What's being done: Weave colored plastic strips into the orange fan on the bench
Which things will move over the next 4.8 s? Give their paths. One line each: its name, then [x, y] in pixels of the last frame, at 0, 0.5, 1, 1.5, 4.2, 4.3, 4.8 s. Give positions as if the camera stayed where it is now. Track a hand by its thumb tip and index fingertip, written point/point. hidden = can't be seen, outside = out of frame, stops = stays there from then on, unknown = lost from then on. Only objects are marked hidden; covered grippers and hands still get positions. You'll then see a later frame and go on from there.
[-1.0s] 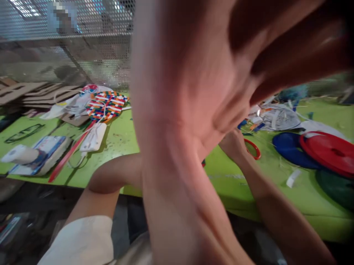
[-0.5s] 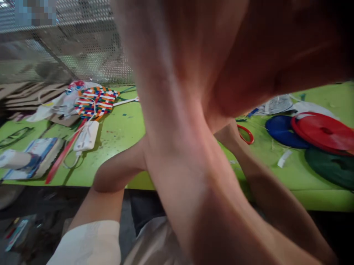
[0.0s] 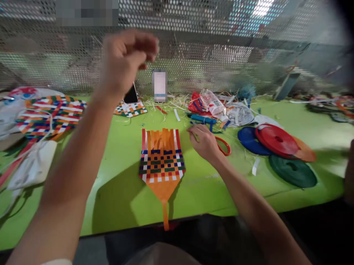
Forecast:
left hand: [140, 66]/[144, 63] [159, 97]/[153, 84] [155, 94]/[148, 84] [152, 99]/[148, 91] [163, 89]/[158, 86] [164, 90]/[159, 87] [163, 102]/[159, 90]

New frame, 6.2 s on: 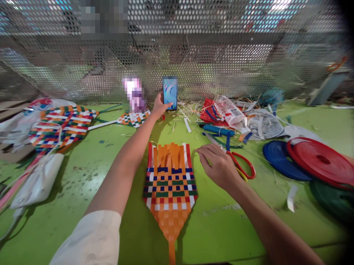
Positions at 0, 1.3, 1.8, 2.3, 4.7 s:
left hand: [174, 102]/[167, 94] [174, 88]/[167, 76] [171, 98]/[168, 92] [163, 88]/[161, 88] [150, 156]/[153, 150]
right hand: [202, 154]/[192, 152] [203, 153]/[193, 152] [203, 154]/[192, 152] [207, 149]/[198, 148] [289, 134]/[293, 128]

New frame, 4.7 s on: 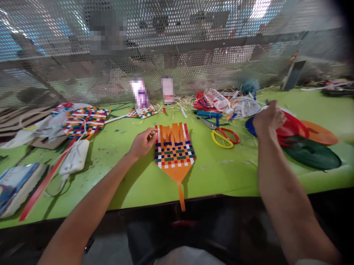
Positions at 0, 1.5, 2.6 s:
red plastic strip: hidden [173, 124] [156, 147]
roll of red plastic strip: [288, 127] [273, 125] [273, 125]
left hand: [158, 135]/[159, 132] [145, 131]/[145, 130] [92, 150]/[88, 151]
right hand: [266, 111]/[268, 106] [193, 123]/[191, 112] [221, 143]/[219, 138]

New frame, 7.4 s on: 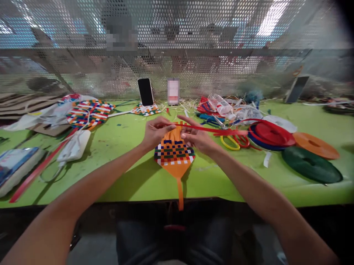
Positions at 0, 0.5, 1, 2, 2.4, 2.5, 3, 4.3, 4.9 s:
red plastic strip: [216, 130] [225, 125] [225, 125] [201, 119] [202, 120] [202, 120] [202, 120] [211, 97] [287, 96]
left hand: [176, 127]/[171, 128] [147, 144]/[152, 130] [150, 150]/[154, 136] [168, 152]/[161, 144] [168, 151]/[161, 145] [169, 150]/[161, 145] [168, 151]/[161, 145] [175, 144]/[173, 143] [177, 134]/[177, 137]
right hand: [180, 134]/[177, 119] [205, 112]/[196, 120] [199, 116]/[193, 123] [186, 146]/[190, 143] [186, 151]/[190, 143] [185, 150]/[189, 143] [185, 150]/[189, 144] [208, 112]/[208, 125] [233, 105]/[237, 108]

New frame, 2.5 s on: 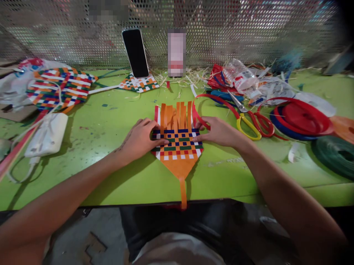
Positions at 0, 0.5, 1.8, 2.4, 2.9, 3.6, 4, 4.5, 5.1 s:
red plastic strip: [217, 99] [218, 99] [241, 59] outside [347, 144] [295, 157] [296, 166] [300, 157] [297, 154]
left hand: [170, 139]/[160, 132] [169, 141]/[160, 132] [179, 134]/[175, 132] [183, 121]/[181, 123] [186, 122]/[184, 120] [192, 121]/[190, 128] [193, 132]/[191, 126] [197, 143]/[195, 131] [197, 145]/[197, 130]
right hand: [191, 140]/[196, 130] [191, 140]/[196, 131] [232, 86]/[225, 106] [271, 75]/[275, 80] [224, 98]/[223, 101] [189, 123]/[192, 122] [197, 116]/[208, 127] [200, 122]/[213, 126] [199, 123]/[210, 127]

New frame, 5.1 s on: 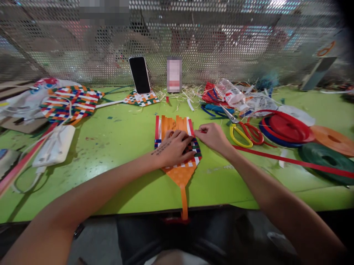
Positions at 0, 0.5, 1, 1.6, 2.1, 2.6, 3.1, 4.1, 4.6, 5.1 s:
red plastic strip: [282, 159] [280, 155] [280, 156] [280, 156] [279, 156] [281, 162] [283, 168] [283, 166] stops
right hand: [196, 132]/[207, 136] [196, 132]/[207, 136] [197, 131]/[206, 136] [197, 131]/[206, 136] [196, 131]/[205, 136] [192, 131]/[205, 138] [191, 132]/[206, 137] [196, 127]/[206, 135] [199, 129]/[196, 129] [198, 128]/[198, 130]

